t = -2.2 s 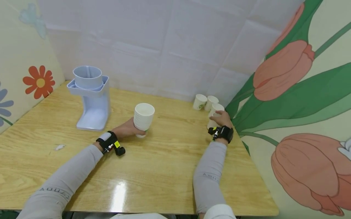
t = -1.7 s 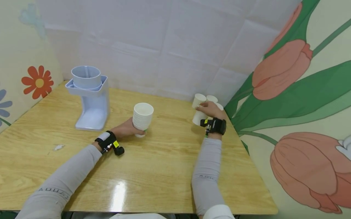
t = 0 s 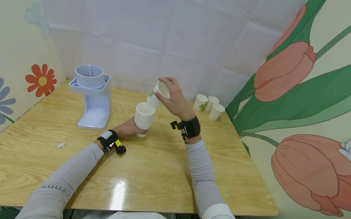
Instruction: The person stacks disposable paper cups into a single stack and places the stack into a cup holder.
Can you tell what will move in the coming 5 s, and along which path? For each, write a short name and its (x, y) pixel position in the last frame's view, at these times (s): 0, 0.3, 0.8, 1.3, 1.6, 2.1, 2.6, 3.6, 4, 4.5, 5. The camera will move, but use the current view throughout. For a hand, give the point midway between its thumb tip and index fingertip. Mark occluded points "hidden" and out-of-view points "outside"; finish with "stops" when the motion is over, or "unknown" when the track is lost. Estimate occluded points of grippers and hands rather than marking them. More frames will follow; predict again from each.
white paper cup with green logo: hidden (150, 100) (148, 103) (145, 106) (143, 108) (143, 108) hidden hidden hidden hidden hidden
white paper cup with green logo: (217, 111) (217, 111) (217, 111) (217, 111) (217, 111) (217, 111) (217, 111) (217, 111) (212, 113) (209, 112) (199, 113)

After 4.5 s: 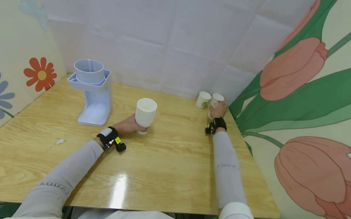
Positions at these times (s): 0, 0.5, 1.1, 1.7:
white paper cup with green logo: (212, 111) (201, 112) (183, 113) (167, 98)
right hand: (222, 103) (210, 105) (191, 104) (179, 86)

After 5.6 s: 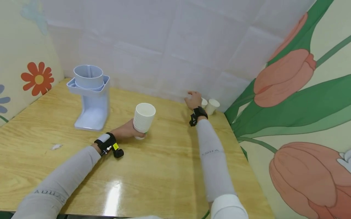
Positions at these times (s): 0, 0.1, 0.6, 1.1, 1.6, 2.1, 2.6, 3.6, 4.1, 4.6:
white paper cup with green logo: (203, 104) (203, 104) (197, 107) (195, 108) (193, 110) (188, 113) (185, 113) (168, 100) (158, 98) (150, 104)

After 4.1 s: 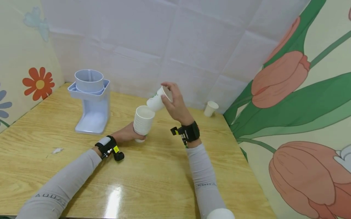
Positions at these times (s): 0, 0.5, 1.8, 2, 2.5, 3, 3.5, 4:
white paper cup with green logo: (158, 100) (149, 106) (145, 113) hidden hidden hidden hidden hidden
right hand: (168, 90) (156, 99) (144, 111) (148, 106) (162, 101) (184, 99) (207, 102) (214, 105)

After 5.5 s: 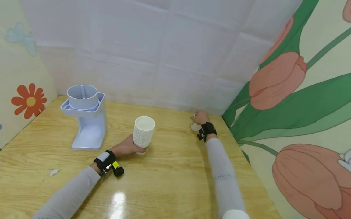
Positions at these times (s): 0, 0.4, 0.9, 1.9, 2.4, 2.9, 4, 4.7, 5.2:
stack of white paper cups: (143, 134) (143, 134) (143, 133) (143, 133) (142, 135) (142, 135) (141, 135) (140, 134) (135, 111)
white paper cup with green logo: (196, 125) (183, 128) (169, 120) (158, 112) (146, 119) (144, 122) hidden hidden hidden
left hand: (154, 143) (154, 142) (154, 142) (154, 140) (154, 141) (154, 141) (139, 120) (143, 117) (139, 97)
right hand: (200, 116) (188, 118) (175, 111) (169, 103) (153, 107) (145, 113) (153, 115) (154, 120) (151, 100)

